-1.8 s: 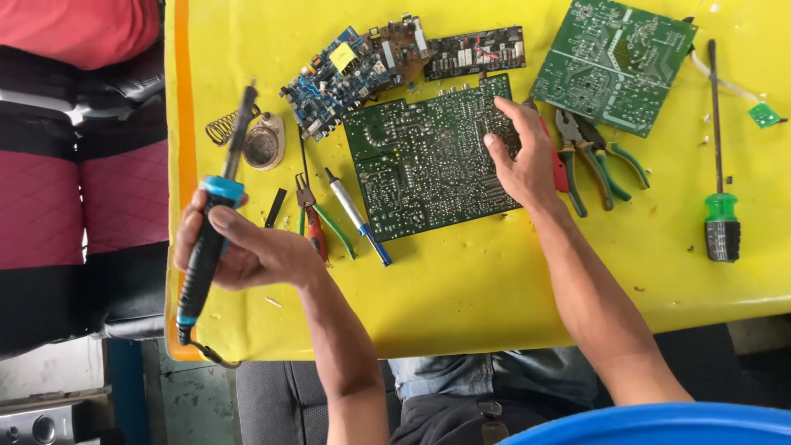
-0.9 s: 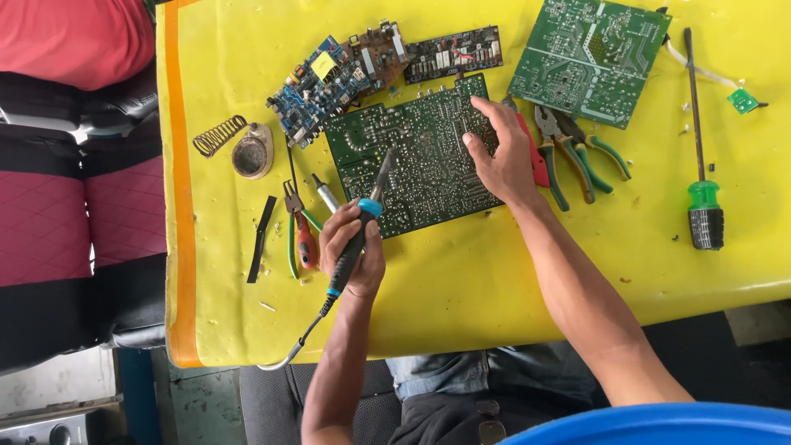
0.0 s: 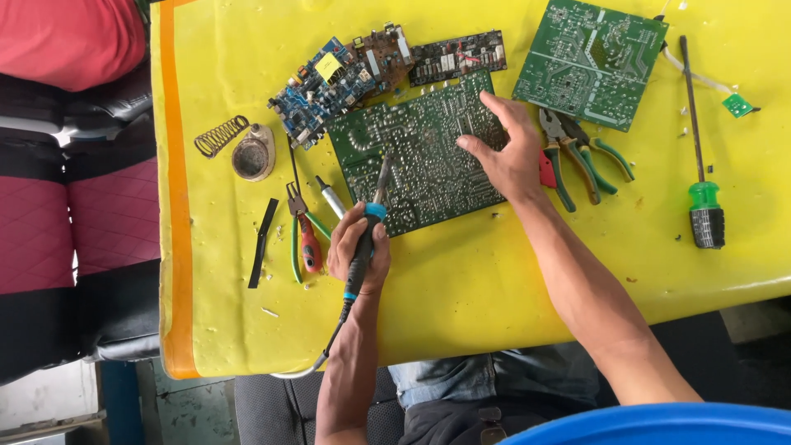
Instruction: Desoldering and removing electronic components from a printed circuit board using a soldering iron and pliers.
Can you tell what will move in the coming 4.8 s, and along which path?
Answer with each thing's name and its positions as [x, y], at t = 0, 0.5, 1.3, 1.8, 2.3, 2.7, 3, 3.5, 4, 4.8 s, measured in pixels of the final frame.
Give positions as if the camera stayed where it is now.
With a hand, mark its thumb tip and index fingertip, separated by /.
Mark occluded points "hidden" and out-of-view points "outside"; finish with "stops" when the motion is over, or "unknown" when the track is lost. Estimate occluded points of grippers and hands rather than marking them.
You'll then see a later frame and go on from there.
red utility knife: [545, 164] [545, 164] [545, 164] [545, 164] [545, 164] [504, 159] [495, 160] [495, 140] [515, 136] [480, 152]
left hand: [382, 224]/[366, 224] [375, 210]/[364, 211] [374, 214]/[364, 215] [375, 212]/[365, 213] [382, 207]/[371, 210] stops
right hand: [461, 134]/[484, 91] [460, 126]/[482, 88] [588, 94]/[596, 75] [615, 113]/[621, 93] [527, 179]/[543, 148] [532, 183]/[532, 143] [537, 156]/[525, 130] [563, 110]/[557, 103] [532, 140]/[532, 120] [527, 166]/[515, 138]

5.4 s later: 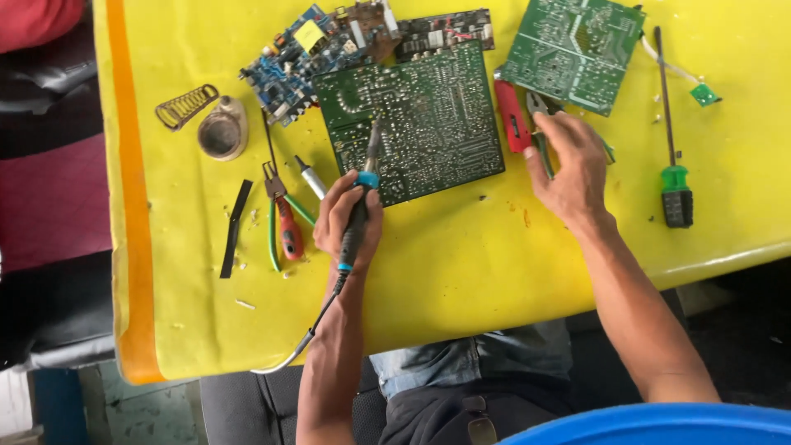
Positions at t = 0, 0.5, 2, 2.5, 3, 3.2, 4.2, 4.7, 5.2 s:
green and yellow pliers: [603, 146] [580, 132] [612, 138] [510, 145] [495, 114] [494, 102] [499, 116] [535, 114] [546, 116]
right hand: [533, 152]/[537, 118] [564, 166]/[585, 124] [643, 156]/[609, 150] [516, 166]/[507, 137] [487, 124]/[498, 92] [476, 109]/[533, 62] [475, 125]/[481, 108] [495, 118]/[500, 108] [485, 119]/[488, 111]

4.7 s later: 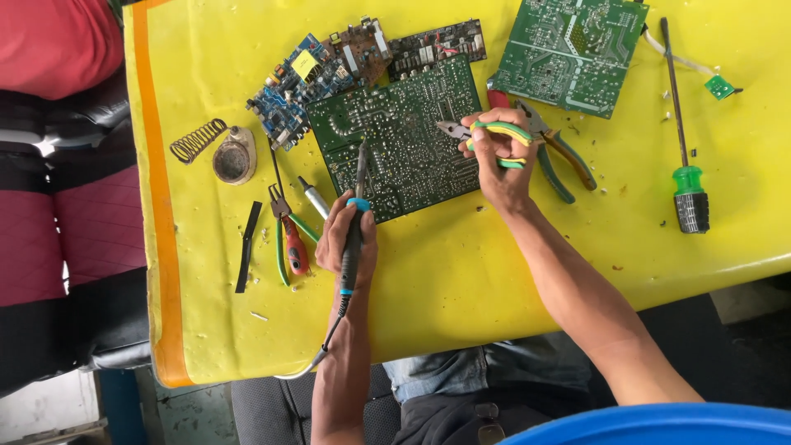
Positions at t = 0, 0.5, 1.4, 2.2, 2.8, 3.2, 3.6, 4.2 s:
green and yellow pliers: [486, 137] [480, 140] [471, 146] [473, 146] [471, 148] [470, 146] [473, 137] [477, 132]
left hand: [370, 213]/[356, 207] [362, 197]/[355, 197] [364, 203]/[359, 201] [360, 209]/[357, 207] [363, 210]/[358, 205] [362, 214]/[357, 208] [364, 207]/[357, 202] [363, 208]/[356, 203]
right hand: [477, 131]/[482, 121] [467, 133]/[471, 124] [460, 141]/[464, 131] [467, 141]/[470, 132] [470, 143]/[464, 134] [472, 142]/[464, 132] [477, 135]/[467, 126] [481, 129]/[471, 120]

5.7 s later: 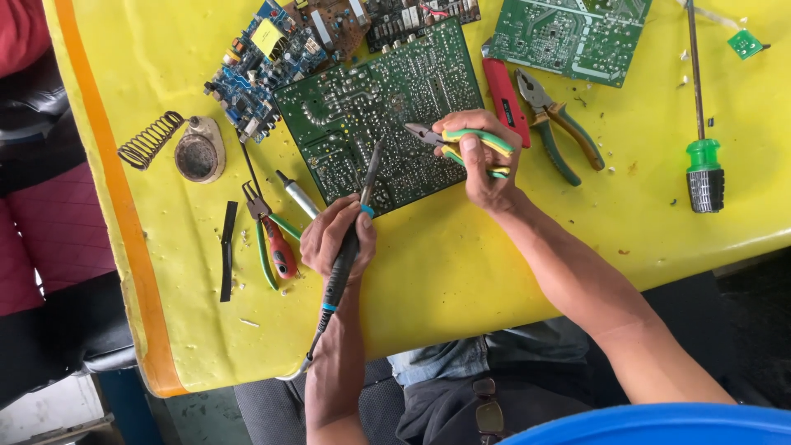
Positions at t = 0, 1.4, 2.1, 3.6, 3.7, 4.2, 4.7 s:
green and yellow pliers: [462, 145] [475, 133] [469, 135] [462, 132] stops
left hand: [366, 215]/[360, 207] [369, 217]/[363, 209] [357, 211]/[351, 203] [370, 202]/[351, 192] stops
right hand: [465, 138]/[444, 133] [483, 126]/[463, 115] [475, 128]/[456, 117] [465, 128]/[453, 114] [466, 131]/[453, 115] stops

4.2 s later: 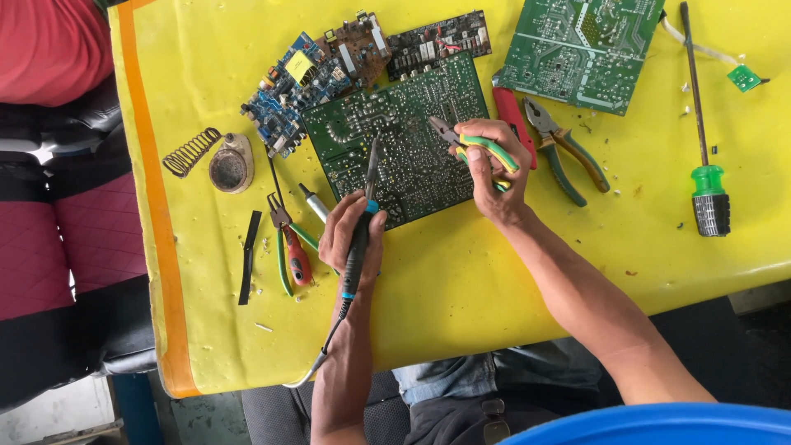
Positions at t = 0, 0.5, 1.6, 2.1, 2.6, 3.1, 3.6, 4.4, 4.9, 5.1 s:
left hand: [385, 212]/[365, 201] [382, 212]/[365, 202] [382, 212]/[367, 202] [368, 209]/[353, 202] stops

